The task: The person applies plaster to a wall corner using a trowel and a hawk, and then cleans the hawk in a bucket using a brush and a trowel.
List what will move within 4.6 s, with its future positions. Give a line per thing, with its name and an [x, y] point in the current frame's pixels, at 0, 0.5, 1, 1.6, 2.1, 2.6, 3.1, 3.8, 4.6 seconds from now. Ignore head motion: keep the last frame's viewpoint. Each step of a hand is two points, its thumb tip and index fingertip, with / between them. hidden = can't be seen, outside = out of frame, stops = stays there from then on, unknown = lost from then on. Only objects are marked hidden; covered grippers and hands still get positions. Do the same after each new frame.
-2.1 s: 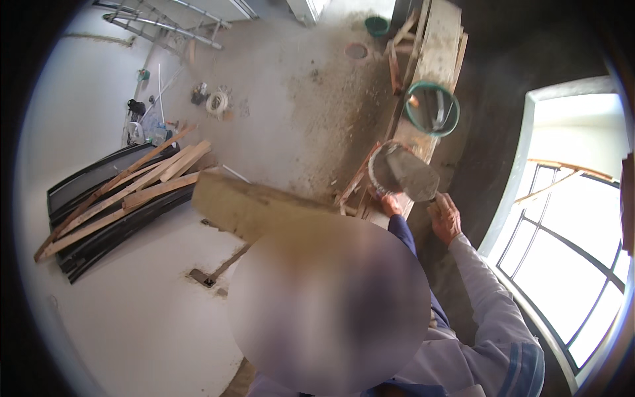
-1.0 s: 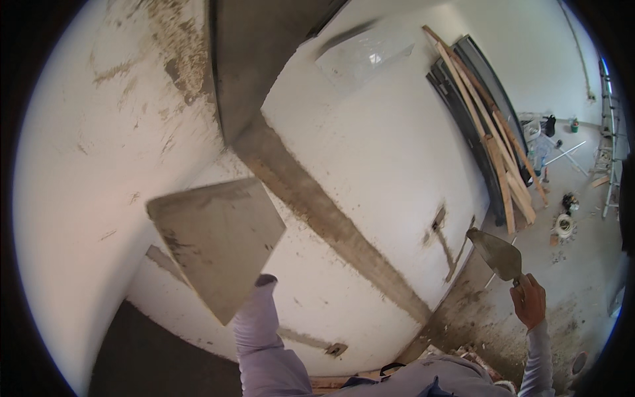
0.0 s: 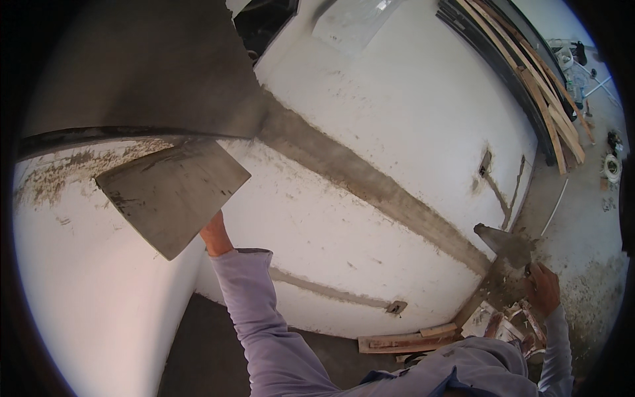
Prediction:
rectangular plastering hawk (float): [174, 194] [171, 193] [163, 185] [164, 186] [173, 184] [183, 177] [186, 173] [160, 202] [162, 203]
pointed trowel with wooden handle: [510, 248] [511, 251] [504, 238] [382, 132] [261, 66] [236, 56] [236, 19] [225, 111] [261, 82]
left hand: [205, 184]/[193, 176] [205, 181]/[195, 172] [193, 176]/[182, 168] [199, 170]/[176, 172] [208, 164]/[185, 162] [209, 166]/[185, 164] [210, 164]/[185, 161] [204, 171]/[180, 165] [205, 170]/[183, 166]
right hand: [528, 285]/[532, 268] [528, 283]/[531, 270] [527, 270]/[528, 255] [446, 142]/[444, 124] [333, 54]/[336, 41] [317, 33]/[320, 27] [371, 17]/outside [280, 130]/[287, 122] [311, 87]/[315, 71]

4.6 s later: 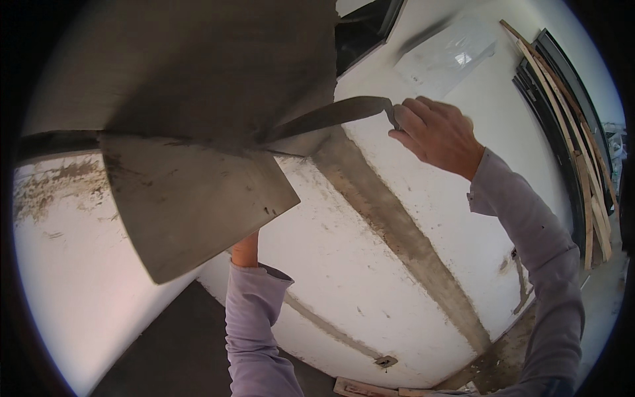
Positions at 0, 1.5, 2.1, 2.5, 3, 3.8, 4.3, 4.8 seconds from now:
rectangular plastering hawk (float): [193, 201] [209, 203] [213, 198] [228, 192] [197, 219] [183, 220] [165, 229] [151, 240]
pointed trowel with wooden handle: [342, 112] [295, 127] [320, 139] [298, 116] [302, 151] [281, 126] [331, 155] [292, 139]
left hand: [251, 184]/[228, 171] [249, 196]/[231, 183] [248, 188]/[232, 176] [250, 185]/[234, 174] [238, 202]/[224, 191] [237, 205]/[224, 195] [230, 204]/[219, 194] [226, 203]/[217, 194]
right hand: [394, 137]/[404, 120] [362, 163]/[370, 154] [381, 168]/[394, 165] [372, 143]/[377, 134] [355, 178]/[357, 174] [347, 159]/[356, 150] [364, 178]/[372, 173] [325, 163]/[331, 155]

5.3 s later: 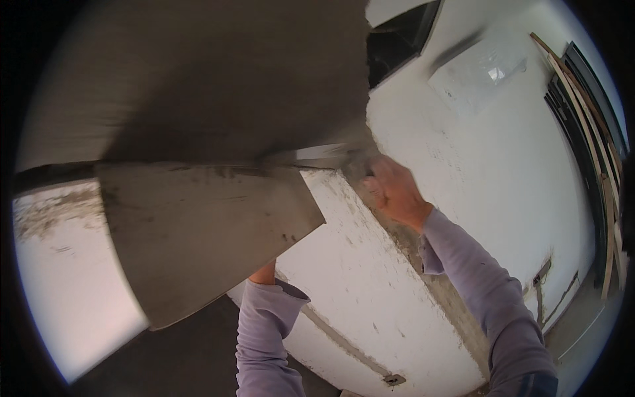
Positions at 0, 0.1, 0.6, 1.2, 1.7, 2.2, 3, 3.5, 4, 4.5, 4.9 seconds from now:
rectangular plastering hawk (float): [203, 233] [220, 223] [265, 201] [264, 201] [271, 203] [271, 198] [270, 195] [268, 196] [252, 201] [240, 204] [260, 191]
pointed trowel with wooden handle: [327, 156] [353, 132] [305, 139] [326, 134] [328, 158] [330, 121] [355, 153] [330, 129] [320, 123] [376, 178] [379, 96]
left hand: [258, 212]/[250, 202] [260, 211]/[253, 201] [270, 198]/[265, 188] [272, 202]/[262, 187] [271, 198]/[269, 191] [267, 196]/[270, 197] [273, 195]/[273, 197] [269, 197]/[259, 180] [276, 204]/[262, 187] [274, 205]/[263, 189] [276, 196]/[268, 182]
right hand: [368, 180]/[372, 172] [381, 175]/[386, 168] [361, 178]/[371, 167] [403, 165]/[409, 155] [403, 203]/[396, 198] [381, 164]/[385, 156] [436, 181]/[441, 174] [419, 177]/[434, 165] [426, 184]/[437, 164] [429, 202]/[442, 185] [467, 130]/[471, 75]

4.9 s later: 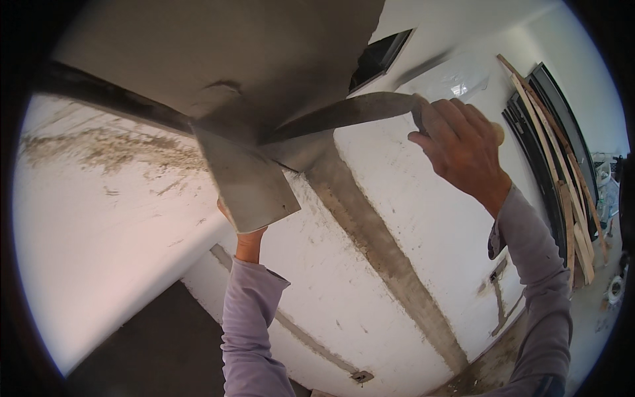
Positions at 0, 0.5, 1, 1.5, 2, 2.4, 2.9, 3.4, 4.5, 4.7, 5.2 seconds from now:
rectangular plastering hawk (float): [246, 182] [260, 177] [237, 195] [234, 198] [226, 200] [227, 196] [223, 191] [218, 197] [159, 215] [172, 206] [213, 188]
pointed trowel with wooden handle: [355, 111] [447, 67] [299, 147] [313, 145] [314, 146] [331, 145] [336, 140] [321, 149] [319, 162] [366, 195] [486, 303]
left hand: [260, 187]/[254, 174] [260, 180]/[261, 181] [257, 197]/[247, 183] [255, 192]/[243, 179] [252, 197]/[241, 183] [256, 192]/[245, 179] [250, 191]/[239, 177] [257, 193]/[247, 181] [237, 199]/[227, 189] [245, 198]/[234, 188] [249, 191]/[239, 180]
right hand: [416, 137]/[422, 100] [481, 128]/[494, 95] [351, 181]/[347, 174] [364, 179]/[363, 169] [361, 178]/[369, 170] [389, 189]/[393, 176] [397, 183]/[398, 176] [357, 188]/[365, 174] [347, 190]/[353, 183] [391, 219]/[394, 210] [491, 330]/[490, 332]

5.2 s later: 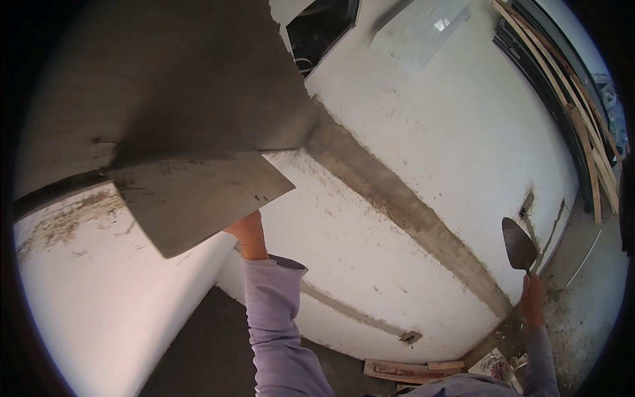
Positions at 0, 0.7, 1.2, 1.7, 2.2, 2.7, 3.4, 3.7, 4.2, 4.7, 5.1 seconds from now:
rectangular plastering hawk (float): [201, 197] [195, 195] [202, 194] [226, 183] [253, 170] [262, 193] [207, 188] [224, 188] [375, 251] [484, 283] [511, 277]
pointed trowel with wooden handle: [520, 248] [550, 276] [521, 260] [537, 275] [527, 267] [526, 277] [524, 277] [505, 263] [496, 299] [542, 282] [578, 304]
left hand: [240, 187]/[223, 181] [231, 187]/[221, 191] [232, 188]/[223, 187] [237, 182]/[243, 182] [259, 174]/[259, 172] [273, 195]/[258, 187] [240, 185]/[227, 183] [255, 185]/[236, 183] [390, 262]/[386, 243] [484, 292]/[496, 283] [511, 293]/[522, 291]
right hand: [528, 278]/[528, 280] [551, 304]/[551, 305] [530, 287]/[530, 294] [541, 305]/[541, 303] [535, 298]/[536, 298] [533, 307]/[535, 306] [530, 313]/[534, 304] [515, 303]/[519, 288] [523, 328]/[531, 306] [554, 318]/[564, 299] [568, 346]/[580, 335]

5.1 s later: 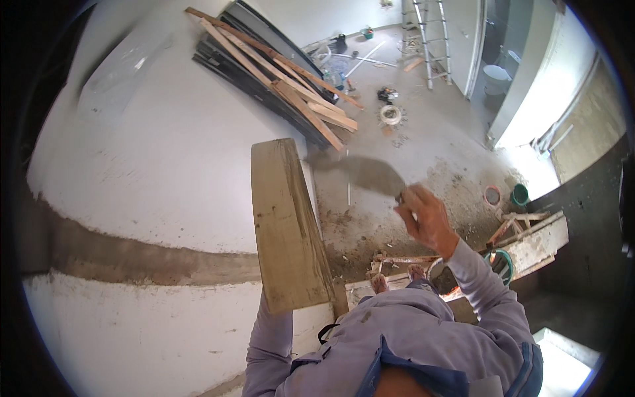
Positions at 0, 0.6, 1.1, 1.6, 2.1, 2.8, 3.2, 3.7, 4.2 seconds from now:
rectangular plastering hawk (float): [288, 228] [373, 196] [451, 243] [436, 225] [424, 239] [408, 248] [401, 251] [451, 248] [474, 256]
pointed trowel with wooden handle: [369, 177] [432, 248] [516, 286] [470, 297] [442, 291] [440, 295] stops
small wooden-handled brush: hidden hidden hidden [466, 285] [466, 285] [457, 286] [473, 285] [491, 268] [504, 271]
left hand: [302, 237]/[310, 228] [380, 194]/[391, 198] [434, 241]/[433, 221] [428, 237]/[424, 224] [421, 247]/[426, 238] [408, 245]/[408, 243] [397, 260]/[402, 255] [451, 254]/[457, 248] [471, 257]/[480, 253]
right hand: [399, 208]/[399, 192] [440, 281]/[446, 273] [488, 317]/[500, 309] [444, 315]/[445, 316] [430, 295]/[431, 295] [444, 291]/[446, 294] [461, 302]/[464, 300] [485, 279]/[485, 277] [492, 285]/[498, 279]

